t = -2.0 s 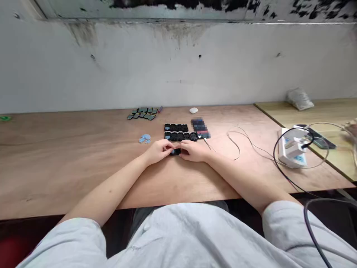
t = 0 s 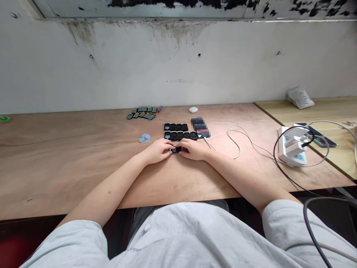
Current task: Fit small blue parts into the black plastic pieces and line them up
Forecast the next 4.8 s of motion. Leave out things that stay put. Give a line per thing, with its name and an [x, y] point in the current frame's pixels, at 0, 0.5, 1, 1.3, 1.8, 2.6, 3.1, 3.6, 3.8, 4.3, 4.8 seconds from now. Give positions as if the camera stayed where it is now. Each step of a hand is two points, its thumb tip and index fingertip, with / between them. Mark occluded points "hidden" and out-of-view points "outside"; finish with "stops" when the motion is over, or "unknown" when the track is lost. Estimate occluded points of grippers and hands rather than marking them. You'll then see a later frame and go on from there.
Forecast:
black plastic piece: [176, 150] [178, 149] [178, 149] [177, 148] [160, 128] [164, 125] [168, 127] stops
black plastic piece: [194, 136] [194, 136] [194, 136] [194, 136] [194, 136] [194, 136] [193, 135] [192, 135] [192, 135] [180, 152] [177, 153]
small blue part: [174, 150] [174, 150] hidden hidden hidden hidden [168, 128] stops
left hand: [172, 153]/[176, 151] [171, 152]/[177, 152] [172, 152]/[179, 151] [173, 151]/[178, 151] [159, 134]/[159, 131] [166, 129]/[165, 128] [164, 129]/[164, 128] [148, 138]/[150, 134] [150, 137]/[151, 135] [148, 135]/[149, 135] [155, 139]/[157, 140]
right hand: [180, 153]/[175, 148] [181, 153]/[176, 148] [181, 153]/[176, 147] [181, 153]/[175, 145] [183, 149]/[175, 141] [182, 149]/[176, 145] [185, 140]/[183, 138] [186, 137]/[191, 138] [185, 136]/[189, 139] [178, 156]/[178, 154] [184, 153]/[178, 152]

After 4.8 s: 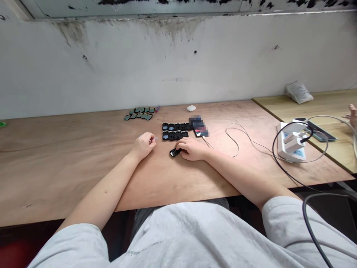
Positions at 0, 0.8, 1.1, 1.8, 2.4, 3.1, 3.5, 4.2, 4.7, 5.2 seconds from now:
black plastic piece: [175, 153] [174, 150] [174, 150] [176, 150] [175, 150] [176, 150] [175, 149] [157, 135] [163, 136] [164, 136]
small blue part: [155, 139] hidden hidden hidden [173, 150] [174, 149] [173, 149] [156, 137] [164, 138] [164, 138]
left hand: [153, 140]/[155, 140] [173, 149]/[177, 143] [171, 152]/[174, 150] [173, 152]/[176, 150] [171, 152]/[174, 149] [171, 150]/[175, 151] [171, 150]/[175, 150] [160, 139]/[157, 138] [165, 144]/[165, 139] [148, 138]/[151, 135]
right hand: [183, 152]/[176, 152] [177, 156]/[175, 151] [177, 154]/[176, 152] [179, 154]/[177, 152] [180, 152]/[178, 152] [180, 152]/[178, 152] [181, 152]/[177, 152] [181, 149]/[176, 147] [182, 145]/[179, 145] [180, 140]/[184, 129]

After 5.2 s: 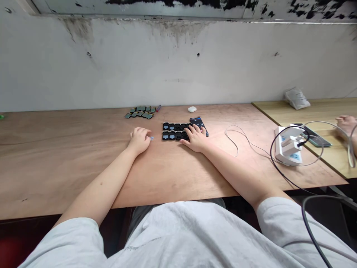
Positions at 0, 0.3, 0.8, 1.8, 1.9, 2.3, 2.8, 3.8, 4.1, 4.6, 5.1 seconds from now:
black plastic piece: [189, 125] [189, 126] [189, 133] [175, 150] [174, 151] [175, 150] [175, 150] [176, 149] [177, 149] [171, 138] [160, 125]
small blue part: hidden hidden hidden hidden hidden hidden hidden hidden [174, 149] [170, 140] [168, 136]
left hand: [148, 137]/[151, 134] [151, 137]/[152, 137] [152, 138]/[154, 137] [165, 144]/[165, 146] [169, 147]/[168, 149] [172, 151]/[173, 152] [171, 155]/[176, 151] [170, 154]/[175, 151] [171, 152]/[175, 152] [168, 144]/[172, 142] [160, 127]/[160, 130]
right hand: [180, 140]/[184, 129] [180, 139]/[186, 132] [183, 137]/[189, 137] [180, 152]/[173, 149] [180, 151]/[175, 150] [178, 153]/[173, 149] [178, 153]/[173, 148] [178, 153]/[174, 148] [178, 153]/[173, 148] [177, 149]/[173, 141] [177, 150]/[175, 149]

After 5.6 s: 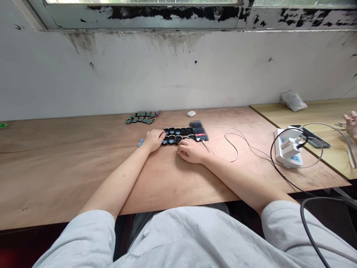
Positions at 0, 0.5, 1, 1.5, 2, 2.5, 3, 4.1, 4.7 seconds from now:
black plastic piece: [192, 138] [192, 138] [191, 137] [191, 137] [179, 155] [172, 153] [172, 155] [175, 154] [176, 153]
small blue part: hidden hidden hidden [145, 140] [145, 137] hidden hidden [171, 153] [174, 152]
left hand: [164, 133]/[165, 133] [162, 144]/[161, 145] [156, 142]/[157, 144] [141, 140]/[144, 139] [143, 137]/[144, 138] [143, 137]/[144, 139] [143, 137]/[143, 139] [172, 155]/[174, 152] [173, 152]/[174, 154]
right hand: [179, 152]/[178, 152] [184, 144]/[185, 145] [189, 144]/[185, 143] [191, 144]/[190, 144] [183, 151]/[173, 152] [179, 154]/[175, 153] stops

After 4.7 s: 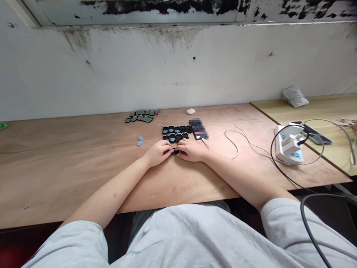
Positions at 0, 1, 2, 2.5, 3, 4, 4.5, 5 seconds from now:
black plastic piece: [175, 151] [175, 151] [176, 151] [175, 150] [155, 136] [164, 139] stops
small blue part: [173, 150] [174, 150] hidden hidden [153, 138] [164, 142] stops
left hand: [172, 150]/[174, 153] [171, 153]/[174, 154] [171, 153]/[176, 153] [170, 152]/[174, 152] [156, 140]/[154, 140] [162, 145]/[164, 143] stops

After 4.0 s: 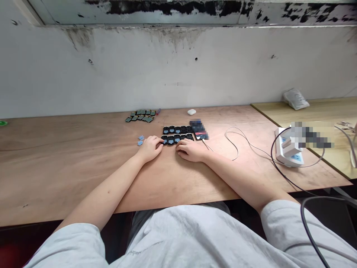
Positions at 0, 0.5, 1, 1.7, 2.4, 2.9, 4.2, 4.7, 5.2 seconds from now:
black plastic piece: [190, 130] [190, 130] [190, 130] [190, 130] [189, 129] [190, 133] [173, 152] stops
small blue part: hidden hidden hidden hidden hidden hidden [167, 149] [172, 150] [173, 152]
left hand: [162, 144]/[164, 143] [163, 145]/[165, 143] [163, 146]/[166, 143] [144, 135]/[145, 137] [143, 138]/[144, 137] [142, 138]/[142, 136] [165, 146]/[169, 147] [170, 149]/[177, 148] [171, 153]/[178, 149]
right hand: [179, 153]/[176, 153] [179, 152]/[176, 153] [180, 151]/[178, 153] [197, 132]/[201, 129] [187, 136]/[188, 133] [186, 138]/[190, 140] [179, 156]/[175, 154] stops

